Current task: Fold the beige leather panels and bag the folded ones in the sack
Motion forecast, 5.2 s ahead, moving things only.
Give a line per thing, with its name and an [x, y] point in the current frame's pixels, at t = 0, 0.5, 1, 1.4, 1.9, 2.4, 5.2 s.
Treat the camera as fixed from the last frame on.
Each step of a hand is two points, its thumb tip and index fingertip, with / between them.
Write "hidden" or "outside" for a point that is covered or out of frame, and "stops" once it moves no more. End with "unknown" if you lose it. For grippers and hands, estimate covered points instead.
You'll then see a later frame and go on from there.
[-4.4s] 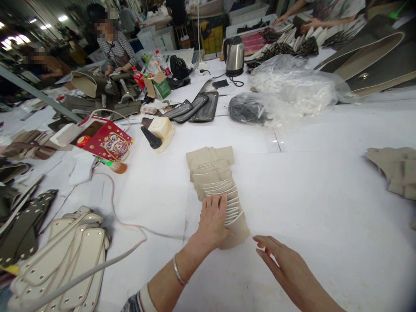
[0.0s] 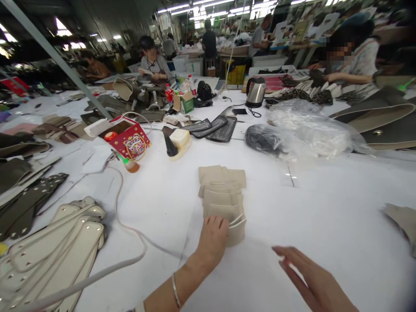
left hand: [223, 234]/[228, 231] [203, 224]/[213, 208] [208, 224]/[215, 212] [209, 227]/[214, 223] [210, 229]/[218, 223] [215, 227]/[222, 216] unknown

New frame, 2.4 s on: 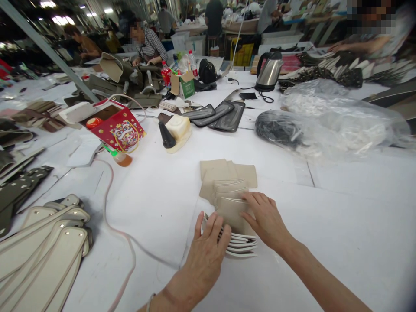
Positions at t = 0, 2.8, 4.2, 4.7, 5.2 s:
small stack of beige leather panels: [228, 174] [228, 174] [228, 174] [228, 174] [226, 187]

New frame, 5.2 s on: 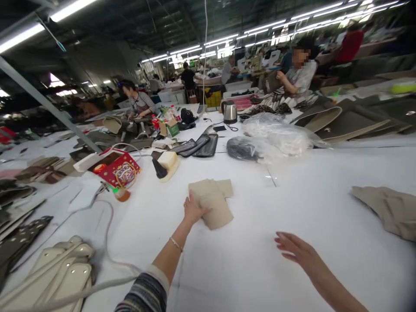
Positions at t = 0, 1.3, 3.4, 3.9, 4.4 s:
small stack of beige leather panels: [212, 202] [201, 183] [202, 200] [207, 205] [212, 209]
left hand: [209, 209]/[190, 191] [198, 207]/[200, 204] unknown
right hand: [281, 236]/[278, 236] [248, 183]/[249, 185] [210, 229]/[212, 232] [208, 189]/[220, 182] [230, 204]/[220, 186]

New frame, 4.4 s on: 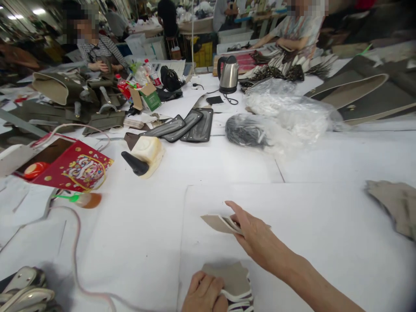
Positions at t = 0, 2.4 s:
small stack of beige leather panels: [229, 286] outside
left hand: [227, 296]/[228, 306] outside

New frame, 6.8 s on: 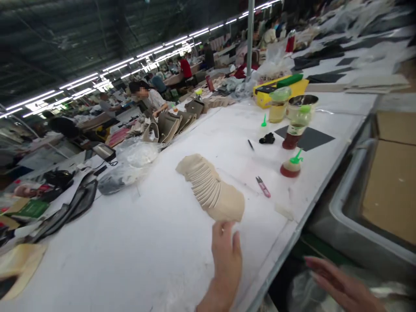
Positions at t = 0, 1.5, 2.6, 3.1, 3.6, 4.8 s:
thick stack of folded beige leather panels: [220, 198] [208, 192] [211, 195] [218, 196] [233, 207] outside
left hand: [234, 236]/[237, 226] [208, 201]/[198, 190] [207, 189]/[194, 181] [205, 194]/[204, 192] unknown
right hand: [299, 264]/[293, 252] [215, 198]/[218, 184] [215, 197]/[219, 184] [219, 197]/[229, 189] [223, 199]/[239, 195] outside

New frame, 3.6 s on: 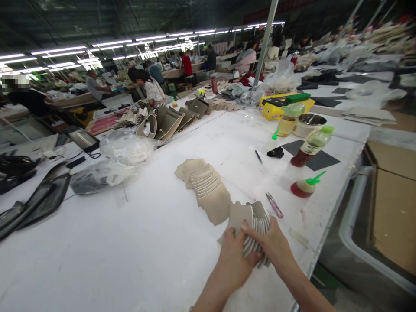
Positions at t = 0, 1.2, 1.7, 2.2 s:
thick stack of folded beige leather panels: [249, 230] outside outside outside
right hand: [244, 222]/[259, 217] outside outside unknown

